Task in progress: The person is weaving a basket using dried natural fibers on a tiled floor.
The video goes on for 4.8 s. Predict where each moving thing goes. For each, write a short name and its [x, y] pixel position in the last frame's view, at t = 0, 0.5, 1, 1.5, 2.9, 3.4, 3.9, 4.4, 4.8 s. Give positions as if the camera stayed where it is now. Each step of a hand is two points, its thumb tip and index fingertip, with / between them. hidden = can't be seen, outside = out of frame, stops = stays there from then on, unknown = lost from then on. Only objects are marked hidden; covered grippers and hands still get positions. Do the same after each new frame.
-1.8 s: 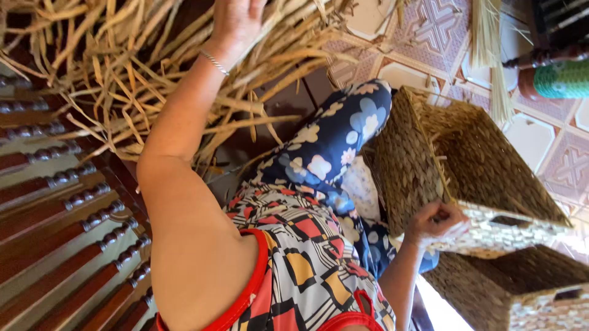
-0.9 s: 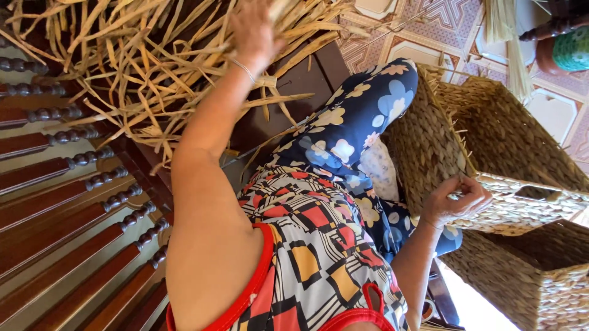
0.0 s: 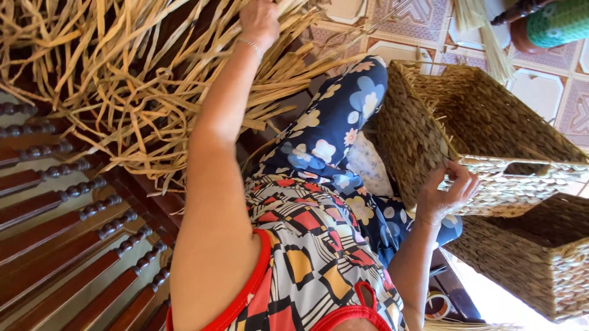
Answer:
woven rectangular basket: [474, 138] [460, 149] stops
dried fiber strand: [281, 9] [388, 73] [433, 90] [444, 88] [520, 150] [505, 144] [493, 144] [478, 140] [476, 138]
left hand: [267, 20]/[269, 16] [346, 76]/[346, 66] [299, 66]/[296, 73] [319, 40]/[324, 30] [503, 150]/[501, 148] [493, 146]/[493, 145] [478, 143]/[479, 143] [473, 134]/[480, 131] [474, 134]/[475, 135]
right hand: [446, 165]/[449, 165] [449, 72]/[443, 64] [581, 136]/[573, 136] unknown

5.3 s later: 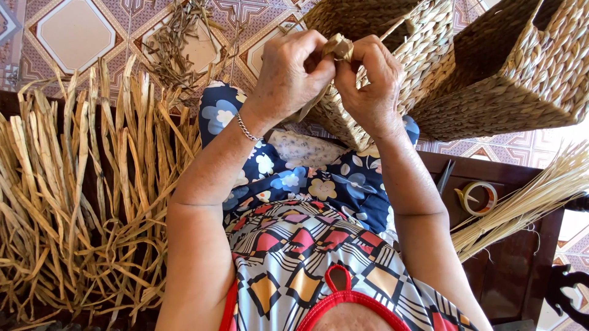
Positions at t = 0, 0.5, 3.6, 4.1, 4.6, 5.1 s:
dried fiber strand: [337, 50] [320, 35] [481, 161] [458, 176] [407, 156] [396, 163]
split dried fiber strip: hidden hidden hidden [482, 196] [471, 221] [471, 221]
left hand: [333, 55]/[326, 54] [259, 2]/[279, 4] [332, 175]/[341, 181] [327, 160]/[329, 161] [322, 133]/[325, 125] [304, 99]/[313, 88]
right hand: [341, 57]/[347, 60] [404, 39]/[386, 38] unknown

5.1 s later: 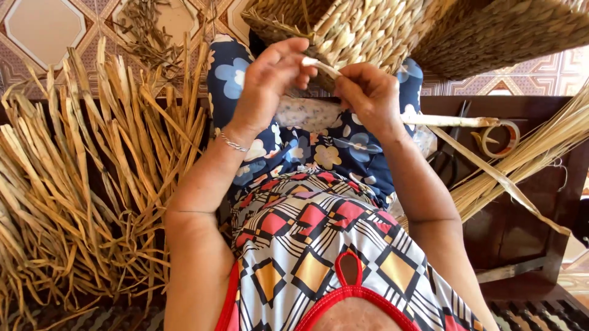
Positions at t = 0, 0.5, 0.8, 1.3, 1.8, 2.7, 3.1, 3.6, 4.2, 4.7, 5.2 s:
woven rectangular basket: [342, 29] [342, 29] [342, 29] [342, 29] [342, 29] [342, 29] [342, 29] [342, 29] [342, 29] [361, 33] [379, 13]
dried fiber strand: [410, 120] [414, 121] [401, 117] [407, 120] [417, 120] [425, 121] [430, 120] [409, 127] [414, 134] [343, 107] [371, 80]
left hand: [297, 61]/[306, 46] [290, 39]/[298, 33] [324, 63]/[325, 60] [313, 57]/[323, 62] [334, 27]/[336, 24] [349, 42]/[351, 38] [340, 35]/[342, 35] [334, 43]/[341, 35] [341, 54]/[338, 54] [330, 45]/[328, 40] outside
right hand: [340, 80]/[339, 78] [352, 72]/[351, 78] [340, 71]/[339, 74] [332, 76]/[337, 67] [364, 39]/[369, 48] [361, 40]/[368, 51] [361, 38]/[366, 48] [371, 62]/[376, 65] [346, 103]/[353, 108] [362, 85]/[392, 49] [400, 39]/outside

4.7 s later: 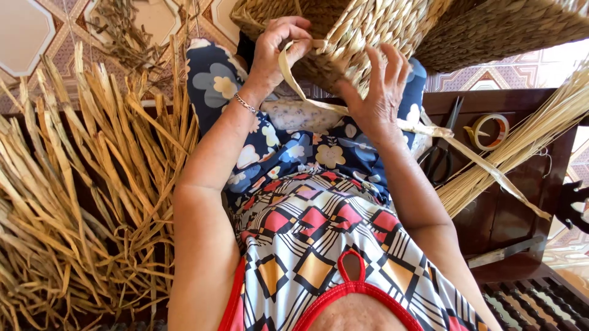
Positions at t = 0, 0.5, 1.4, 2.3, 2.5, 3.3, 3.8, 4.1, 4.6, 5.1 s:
woven rectangular basket: [336, 35] [351, 13] [385, 1] [379, 6] [377, 9] [371, 2] outside [370, 1] outside outside
dried fiber strand: [327, 106] [352, 78] [306, 42] outside outside outside outside outside outside [429, 23]
left hand: [309, 45]/[307, 40] outside outside outside outside outside outside outside outside outside
right hand: [343, 83]/[370, 46] [378, 34]/outside outside outside outside outside outside outside outside [460, 110]/[468, 113]

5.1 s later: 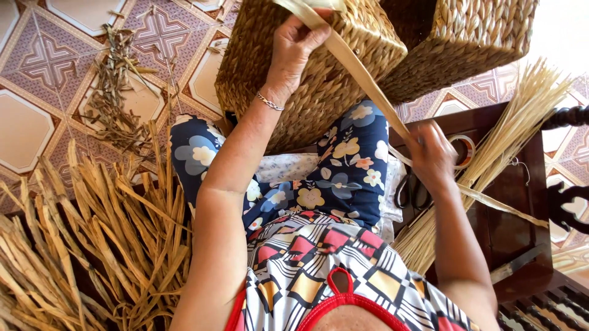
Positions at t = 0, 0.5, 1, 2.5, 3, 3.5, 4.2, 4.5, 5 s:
woven rectangular basket: [308, 66] [310, 73] [310, 75] [298, 73] [297, 71] [305, 73] stops
dried fiber strand: [361, 75] [397, 116] [341, 67] [192, 56] [244, 39] [287, 24] [262, 50] [275, 44] [292, 31]
left hand: [328, 29]/[327, 16] [339, 30]/[336, 30] [337, 29]/[329, 38] outside unknown
right hand: [409, 136]/[416, 137] [454, 195]/[461, 197] [353, 92]/[357, 80] [339, 22]/[341, 23] [341, 42]/[347, 21] [349, 37]/[359, 19] [347, 35]/[354, 34] [346, 37]/[350, 32] [344, 41]/[352, 41]

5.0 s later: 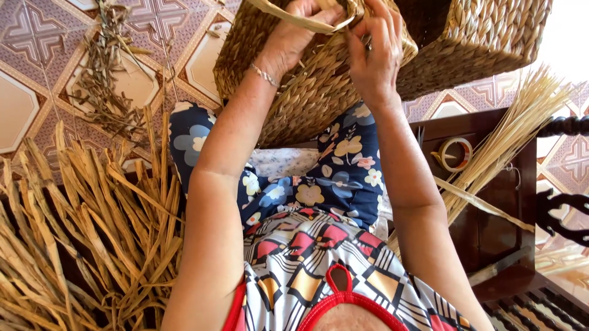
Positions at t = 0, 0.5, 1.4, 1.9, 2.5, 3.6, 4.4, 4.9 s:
woven rectangular basket: [308, 64] [309, 63] [311, 65] [311, 69] [311, 62] [315, 72] stops
dried fiber strand: [299, 20] [289, 22] [381, 111] [384, 132] [331, 87] [309, 9] [288, 17] [316, 13]
left hand: [338, 9]/[341, 16] [335, 9]/[344, 9] [346, 28]/[341, 24] [337, 32]/[329, 33] [314, 9]/[325, 5] outside [332, 18]/[334, 7] [348, 25]/[344, 11]
right hand: [351, 36]/[359, 36] [347, 30]/[357, 38] [416, 132]/[422, 123] [340, 76]/[352, 93] [363, 23]/outside [363, 34]/outside [358, 30]/outside [358, 32]/[374, 22]

